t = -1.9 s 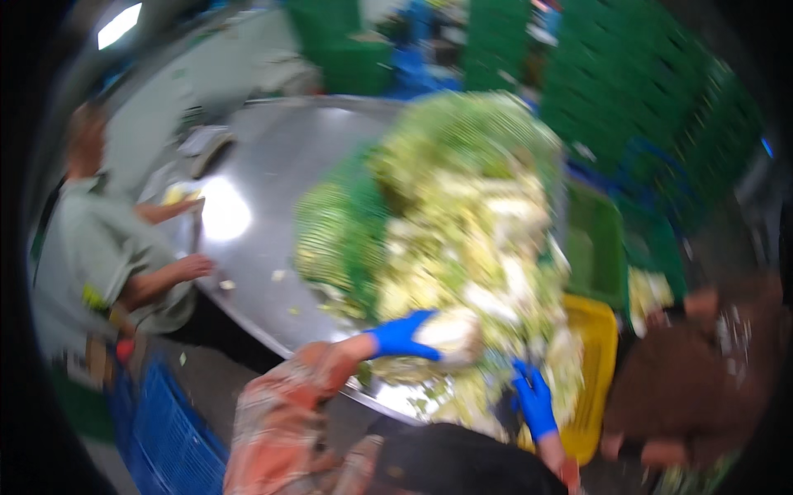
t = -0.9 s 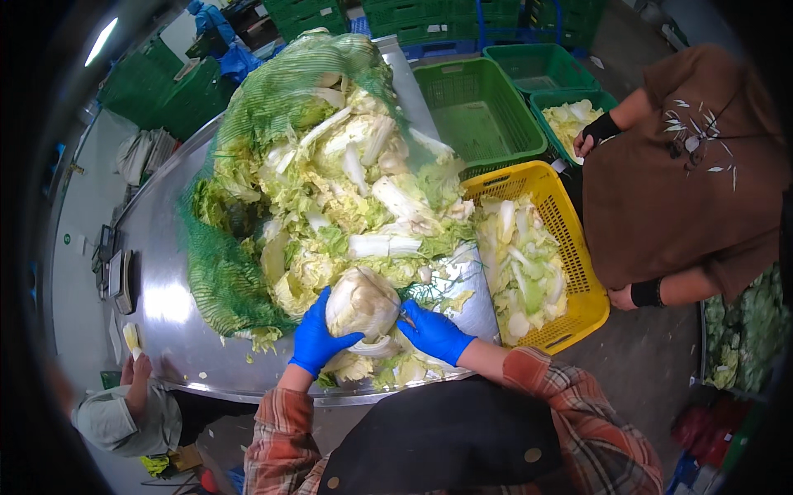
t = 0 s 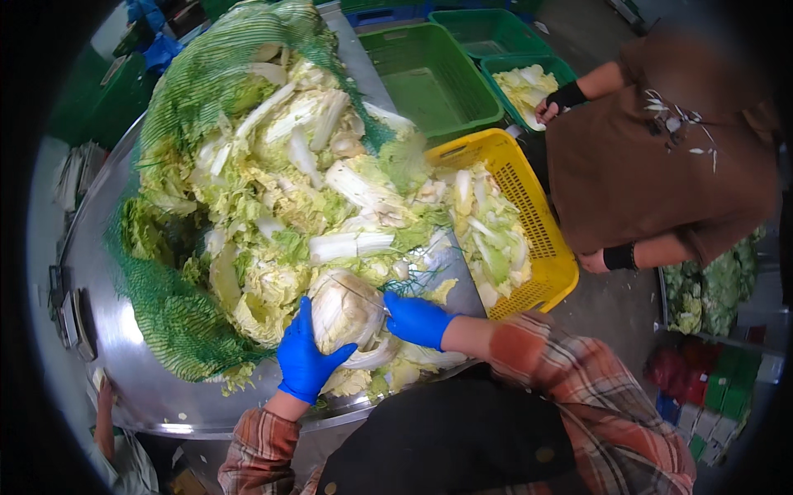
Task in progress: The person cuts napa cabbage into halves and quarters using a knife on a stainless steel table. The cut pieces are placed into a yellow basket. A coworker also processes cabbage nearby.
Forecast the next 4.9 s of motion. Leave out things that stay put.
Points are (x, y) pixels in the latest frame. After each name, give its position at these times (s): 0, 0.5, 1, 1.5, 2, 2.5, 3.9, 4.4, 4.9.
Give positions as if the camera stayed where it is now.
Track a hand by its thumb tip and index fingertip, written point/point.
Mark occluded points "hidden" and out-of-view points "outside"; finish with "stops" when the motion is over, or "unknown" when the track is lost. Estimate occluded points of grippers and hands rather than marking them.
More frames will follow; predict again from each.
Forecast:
napa cabbage: (346, 312) (350, 320) (384, 336) (378, 270) (374, 273) (377, 279) hidden hidden hidden
napa cabbage: (310, 124) (310, 124) (310, 124) (310, 124) (310, 124) (310, 124) (312, 121) (315, 132) (332, 147)
curved knife: (368, 301) (376, 295) (381, 293) (366, 183) (366, 188) (363, 192) hidden (427, 284) (426, 278)
left hand: (350, 347)/(302, 297) (361, 355)/(307, 316) (391, 341)/(331, 311) (366, 275)/(332, 250) (356, 279)/(322, 255) (360, 300)/(323, 276) (303, 140)/(286, 119) (301, 136)/(279, 131) (323, 188)/(296, 137)
right hand: (387, 319)/(389, 305) (388, 319)/(383, 304) (398, 339)/(396, 288) (376, 231)/(399, 216) (367, 253)/(378, 228) (376, 241)/(389, 230) (440, 308)/(434, 292) (438, 312)/(435, 301) (432, 303)/(425, 294)

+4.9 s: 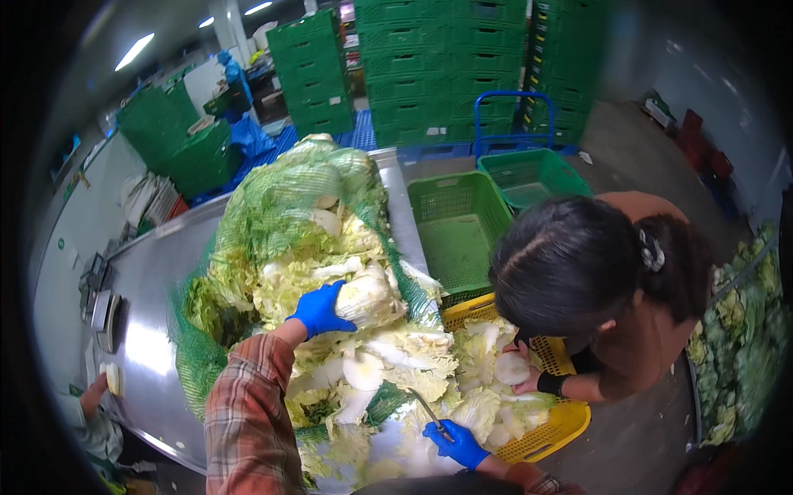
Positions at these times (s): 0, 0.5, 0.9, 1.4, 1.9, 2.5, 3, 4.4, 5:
napa cabbage: (365, 299) (394, 428) (395, 440) (393, 440) (393, 439) (395, 439) (402, 452) (361, 483) (380, 456)
curved knife: (430, 415) (435, 420) (422, 412) (424, 434) (411, 427) (428, 425) (436, 392) (447, 384) (405, 422)
left hand: (354, 330)/(340, 282) (377, 459)/(352, 407) (394, 467)/(362, 426) (390, 464)/(359, 423) (395, 468)/(362, 424) (392, 470)/(362, 427) (413, 479)/(368, 429) (345, 479)/(322, 459) (403, 475)/(365, 420)
right hand: (430, 435)/(427, 427) (414, 439)/(428, 389) (403, 415)/(416, 411) (432, 446)/(431, 431) (431, 450)/(434, 442) (432, 442)/(432, 436) (429, 440)/(430, 409) (441, 430)/(449, 401) (410, 473)/(400, 411)

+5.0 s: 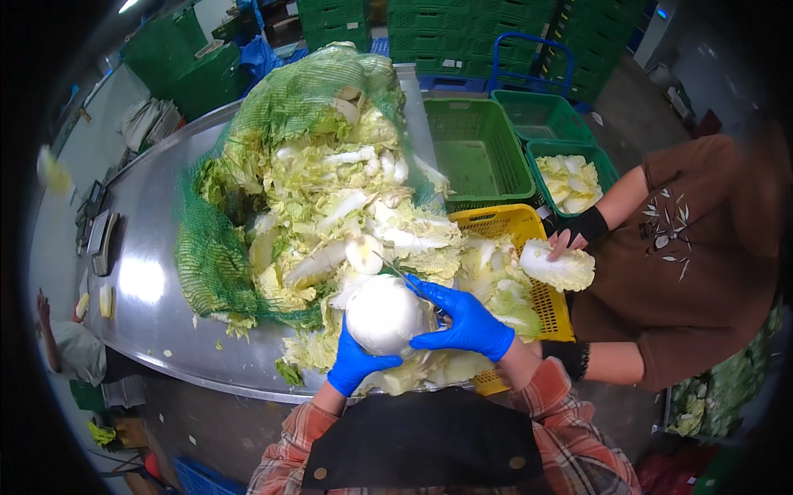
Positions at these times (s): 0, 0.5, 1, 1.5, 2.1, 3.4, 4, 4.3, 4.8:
napa cabbage: (385, 317) (366, 316) (332, 303) (326, 291) (308, 289) (345, 320) (317, 303) (308, 304) (342, 334)
curved knife: (411, 286) (358, 293) (483, 236) (420, 310) (397, 269) (422, 260) (415, 316) (380, 305) (351, 279)
left hand: (399, 360)/(365, 300) (376, 361)/(349, 287) (310, 318)/(328, 298) (297, 306)/(321, 282) (262, 311)/(285, 275) (301, 323)/(326, 294) (269, 309)/(287, 281) (251, 317)/(278, 280) (308, 339)/(323, 298)
right hand: (411, 348)/(408, 275) (400, 337)/(367, 288) (462, 289)/(449, 251) (394, 318)/(396, 302) (389, 329)/(397, 277) (422, 290)/(422, 257) (400, 324)/(407, 306) (369, 345)/(367, 296) (360, 349)/(358, 276)

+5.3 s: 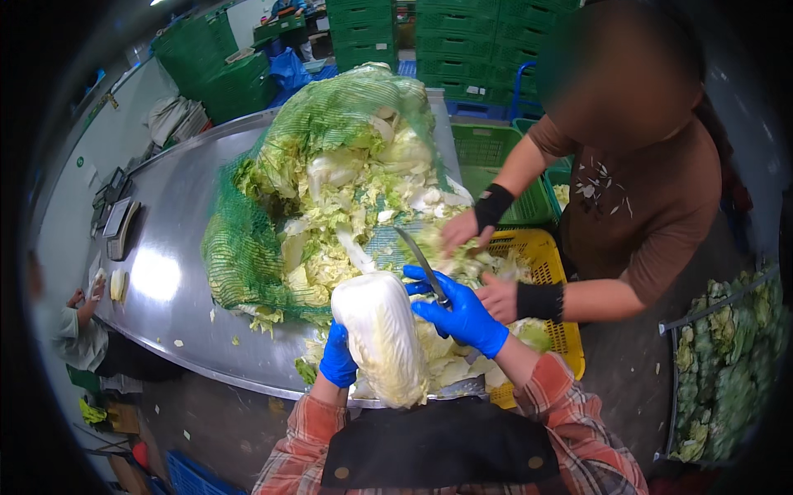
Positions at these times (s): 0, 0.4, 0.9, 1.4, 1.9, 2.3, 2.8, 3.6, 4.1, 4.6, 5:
napa cabbage: (379, 337) (381, 336) (348, 319) (337, 289) (356, 304) (357, 312) (372, 330) (373, 328) (351, 309) (338, 281) (351, 308)
curved knife: (424, 266) (401, 304) (446, 254) (426, 286) (409, 313) (392, 292) (400, 292) (404, 299) (399, 311) (405, 290) (407, 288)
left hand: (342, 325)/(366, 302) (364, 341)/(365, 296) (304, 300)/(344, 279) (285, 286)/(311, 259) (310, 295)/(333, 274) (304, 309)/(339, 277) (348, 335)/(356, 305) (349, 329)/(353, 296) (306, 297)/(338, 274) (288, 302)/(305, 270) (308, 317)/(326, 286)
right hand: (411, 317)/(409, 270) (408, 341)/(394, 278) (442, 299)/(443, 258) (407, 329)/(410, 307) (418, 335)/(414, 308) (391, 341)/(387, 295) (393, 337)/(396, 272) (395, 312)/(372, 271) (387, 331)/(391, 288) (384, 329)/(391, 271) (400, 340)/(409, 319)

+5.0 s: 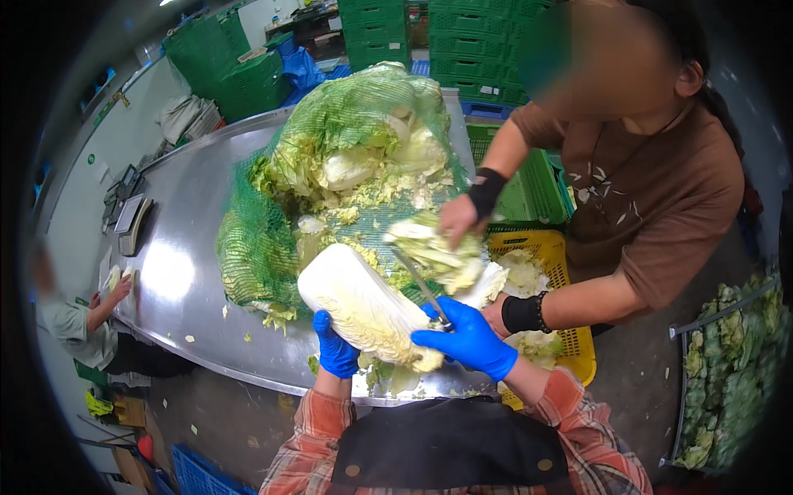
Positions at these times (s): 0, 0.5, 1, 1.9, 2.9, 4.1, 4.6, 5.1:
napa cabbage: (365, 307) (359, 300) (356, 316) (391, 337) (385, 323) (407, 340) (370, 304) (374, 298)
curved knife: (423, 287) (449, 299) (407, 310) (427, 299) (428, 304) (405, 283) (418, 322) (403, 330)
left hand: (322, 315)/(341, 285) (311, 299)/(340, 273) (308, 320)/(328, 291) (363, 334)/(369, 300) (344, 318)/(364, 297) (368, 324)/(393, 300) (317, 286)/(344, 266) (321, 286)/(354, 269)
right hand: (414, 339)/(424, 319) (430, 341)/(448, 280) (406, 342)/(410, 329) (423, 328)/(409, 271) (416, 344)/(417, 309) (441, 324)/(416, 281) (429, 341)/(428, 318) (411, 352)/(401, 310)

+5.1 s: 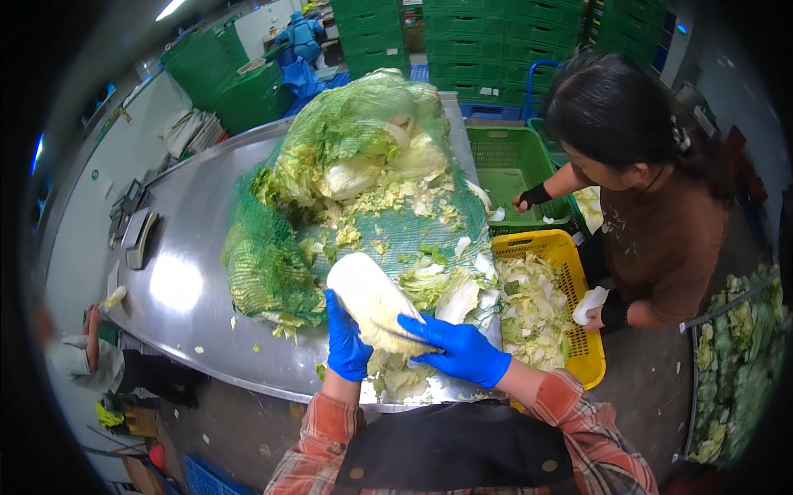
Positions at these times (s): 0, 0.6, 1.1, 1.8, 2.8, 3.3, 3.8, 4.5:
napa cabbage: (377, 306) (414, 343) (382, 336) (365, 327) (386, 370) (252, 363) (186, 324) (186, 324)
curved knife: (406, 337) (436, 294) (474, 267) (453, 334) (410, 343) (419, 373) (449, 342) (346, 299)
left hand: (325, 296)/(358, 277) (384, 309)/(406, 301) (348, 303)/(398, 293) (323, 307)/(371, 285) (389, 389)/(386, 338) (223, 359)/(238, 346) (225, 299)/(228, 296) (247, 291)/(260, 288)
right hand: (416, 358)/(404, 317) (423, 335)/(437, 269) (452, 298)/(463, 250) (438, 361)/(429, 344) (440, 336)/(427, 320) (423, 384)/(422, 378) (459, 351)/(470, 354) (347, 323)/(351, 321)

